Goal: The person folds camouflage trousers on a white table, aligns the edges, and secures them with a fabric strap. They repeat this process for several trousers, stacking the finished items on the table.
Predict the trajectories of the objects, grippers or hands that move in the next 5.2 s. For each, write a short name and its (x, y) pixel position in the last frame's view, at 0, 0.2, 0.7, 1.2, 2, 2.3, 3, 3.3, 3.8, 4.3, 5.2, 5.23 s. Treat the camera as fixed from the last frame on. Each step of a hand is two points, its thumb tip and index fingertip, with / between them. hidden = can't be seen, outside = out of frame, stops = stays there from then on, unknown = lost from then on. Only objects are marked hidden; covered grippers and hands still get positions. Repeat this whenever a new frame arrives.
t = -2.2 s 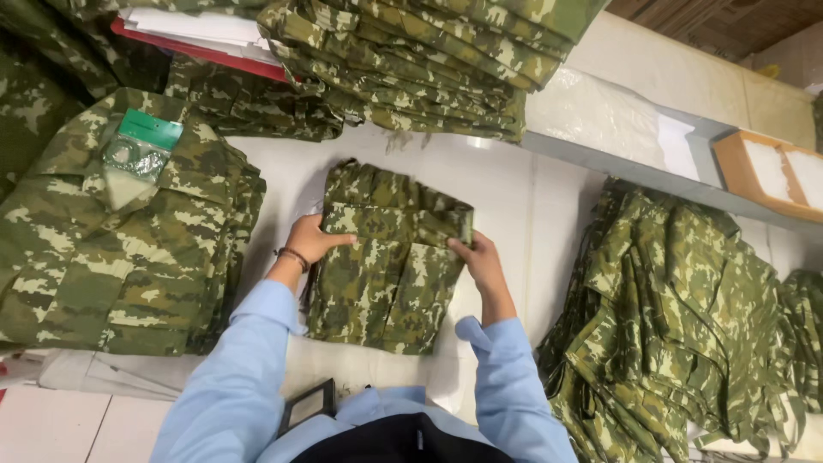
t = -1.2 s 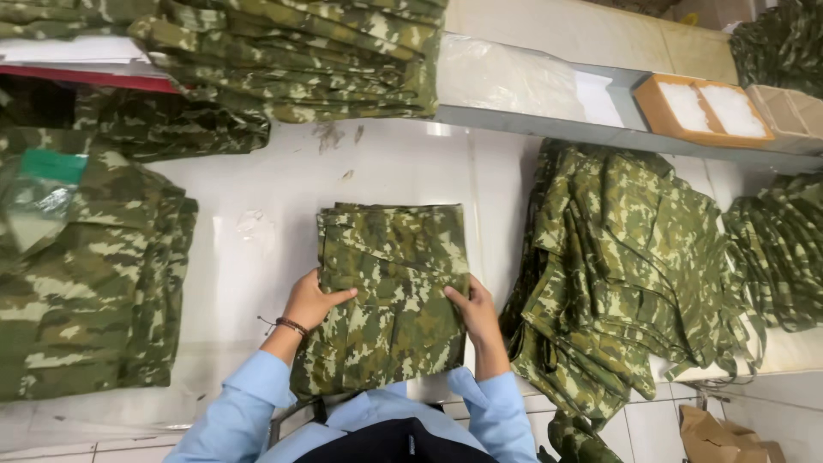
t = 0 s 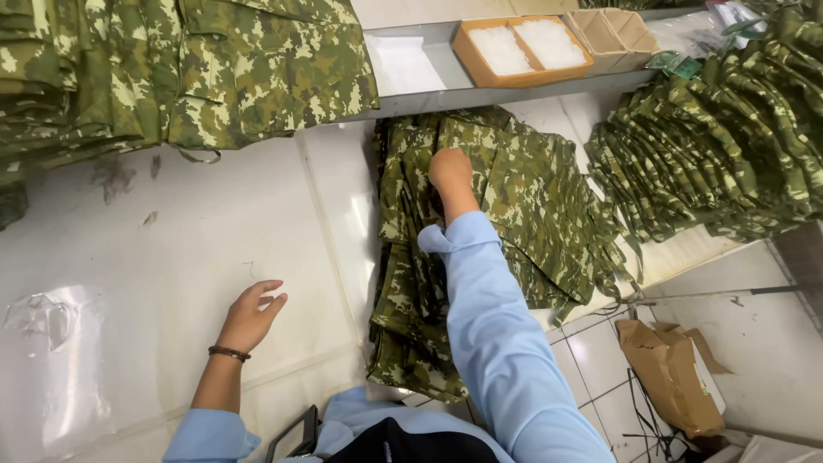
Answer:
camouflage trousers: (514, 212) (527, 211) (334, 254) (166, 264) (212, 349) (198, 333) (199, 324) (197, 325) (212, 324) (221, 319) (194, 321) (200, 318)
left hand: (282, 296)/(278, 284) (254, 322)/(252, 309) (275, 316)/(300, 312) outside (49, 442)/(33, 428) (25, 452)/outside (75, 410)/(80, 403) (77, 412)/(77, 406) (117, 388)/(128, 384) (136, 384)/(140, 388) (44, 453)/(21, 436) (52, 456)/(27, 439)
right hand: (441, 167)/(444, 177) (466, 162)/(469, 166) (234, 249)/(220, 240) (357, 190)/(355, 202) outside/(120, 418) (104, 418)/(108, 384) (65, 402)/(35, 390) (53, 408)/(39, 415) (100, 374)/(92, 376) (137, 360)/(137, 358) (7, 429)/(5, 408) (8, 431)/(15, 405)

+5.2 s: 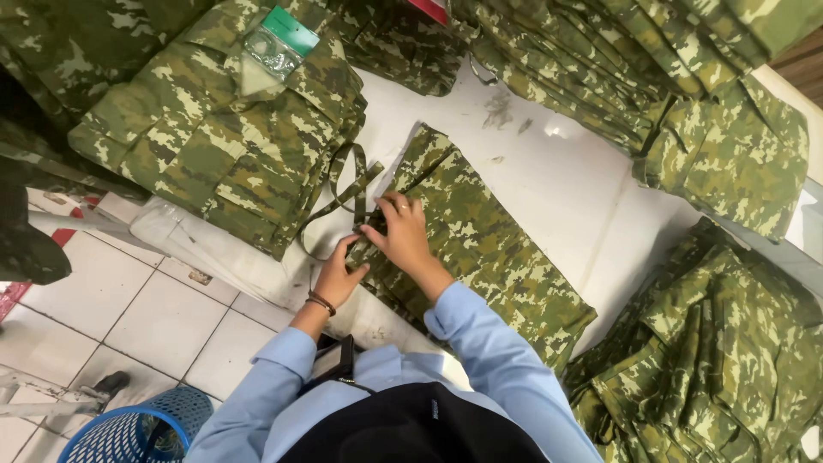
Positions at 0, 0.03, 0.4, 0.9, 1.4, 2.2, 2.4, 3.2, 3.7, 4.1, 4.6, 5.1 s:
left hand: (368, 260)/(356, 234) (368, 265)/(356, 238) (363, 267)/(353, 253) (355, 261)/(340, 261) (361, 267)/(361, 267) (355, 286)/(339, 269) (346, 276)/(339, 265) (364, 288)/(364, 297) (376, 232)/(377, 231) (396, 197)/(394, 201) (453, 135)/(433, 142) (375, 226)/(367, 233)
right hand: (368, 228)/(375, 214) (362, 228)/(373, 214) (418, 127)/(407, 116) (380, 236)/(396, 229) (376, 272)/(376, 256) (358, 282)/(365, 261) (361, 287)/(368, 260) (372, 279)/(371, 254) (392, 263)/(394, 260) (361, 289)/(360, 288) (373, 274)/(378, 250) (404, 243)/(407, 242)

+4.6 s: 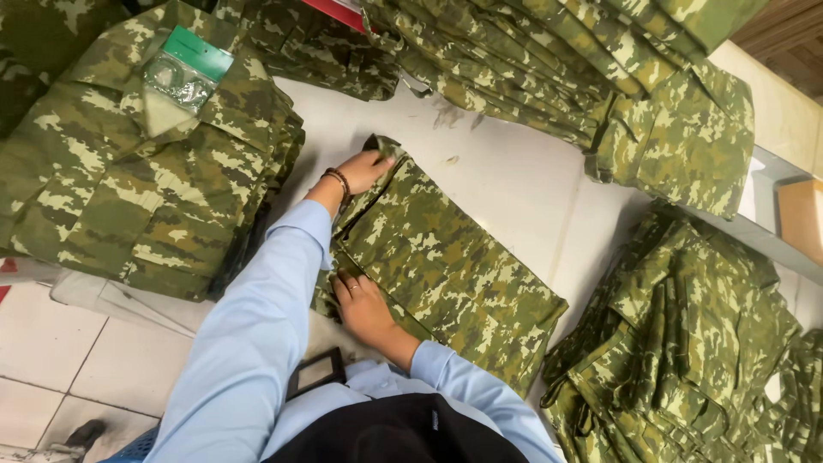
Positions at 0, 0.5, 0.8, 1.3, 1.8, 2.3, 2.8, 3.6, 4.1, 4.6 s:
camouflage trousers: (437, 268) (449, 264) (448, 271) (444, 272) (445, 274) (444, 273) (446, 273) (446, 269) (440, 296) (437, 281)
left hand: (394, 152)/(378, 157) (326, 256)/(320, 261) (317, 314)/(308, 329) outside (365, 270)/(361, 269) (359, 257)/(360, 271) (350, 275)/(352, 260) (354, 277)/(350, 259) (350, 317)/(362, 313) (310, 332)/(318, 320)
right hand: (334, 303)/(335, 277) (362, 265)/(366, 262) (381, 256)/(384, 252) (360, 254)/(370, 266) (373, 267)/(371, 270) (368, 289)/(362, 271) (361, 295)/(355, 272) (375, 284)/(366, 273) (387, 396)/(362, 374) (328, 289)/(331, 271)

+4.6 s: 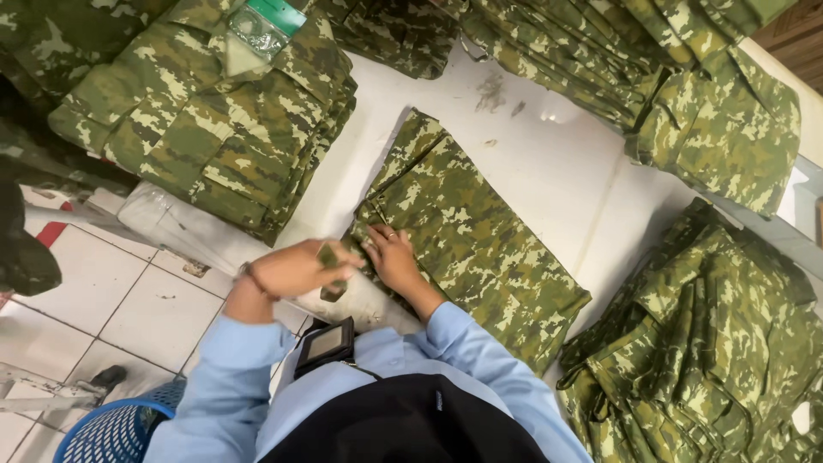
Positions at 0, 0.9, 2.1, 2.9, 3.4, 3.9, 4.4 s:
camouflage trousers: (471, 244) (475, 248) (469, 255) (430, 219) (428, 233) (439, 243) (442, 253)
left hand: (351, 269)/(358, 263) (404, 164)/(402, 149) (394, 251)/(394, 226) (388, 218)/(370, 203) (416, 194)/(380, 162) (381, 227)/(390, 229) (440, 243)/(418, 230)
right hand: (364, 247)/(368, 231) (418, 274)/(422, 251) (532, 347)/(574, 341) (415, 256)/(420, 235) (473, 225)/(488, 227) (507, 308)/(501, 304) (493, 262)/(501, 257)

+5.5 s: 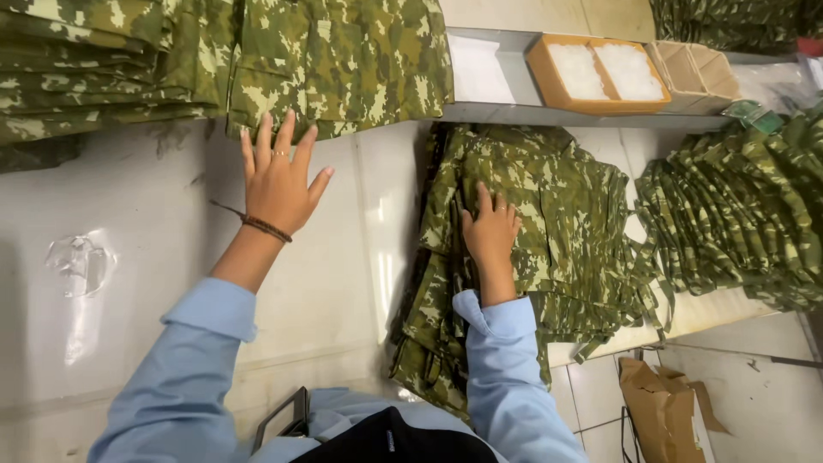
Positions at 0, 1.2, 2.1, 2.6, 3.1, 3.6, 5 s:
camouflage trousers: (547, 238) (178, 342) (267, 293) (255, 315) (322, 312) (287, 279) (331, 235)
left hand: (327, 168)/(312, 133) (163, 347)/(188, 344) (107, 364)/(68, 383) (227, 312)/(239, 263) (175, 274)/(195, 253) (114, 369)/(95, 359) (49, 270)/(74, 255)
right hand: (466, 213)/(481, 185) (249, 444)/(240, 443) (378, 281)/(411, 269) (343, 347)/(336, 354) (400, 280)/(399, 259) (389, 273)/(411, 251) (408, 274)/(413, 255)

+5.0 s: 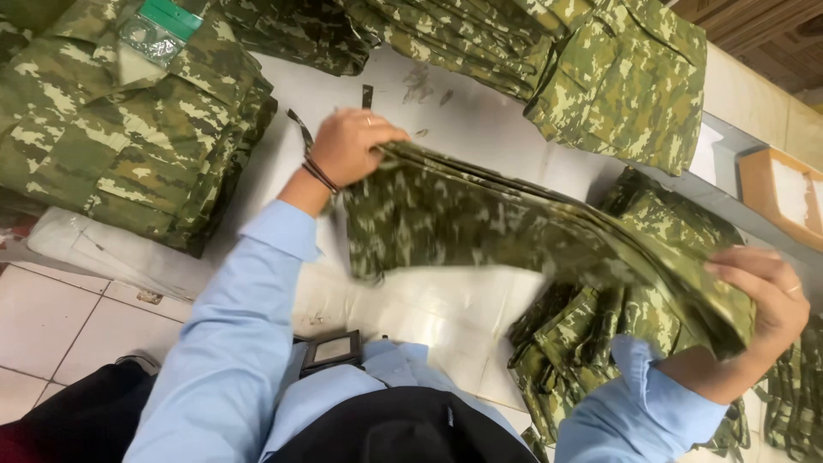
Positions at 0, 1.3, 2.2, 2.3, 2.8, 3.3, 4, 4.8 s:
camouflage trousers: (527, 225) (437, 223) (436, 219) (437, 218) (435, 220) (439, 218) (438, 220) (440, 227)
left hand: (381, 149)/(408, 147) (326, 240)/(329, 225) (346, 230)/(348, 231) (349, 227)/(352, 229) (355, 229)/(356, 231) (363, 229)/(368, 226) (375, 212)/(375, 206) (375, 225)/(372, 220)
right hand: (695, 283)/(704, 270) (369, 226)/(369, 208) (362, 232)/(350, 231) (364, 227)/(354, 225) (365, 232)/(359, 229) (363, 235)/(360, 234) (374, 221)/(386, 212) (384, 232)/(386, 233)

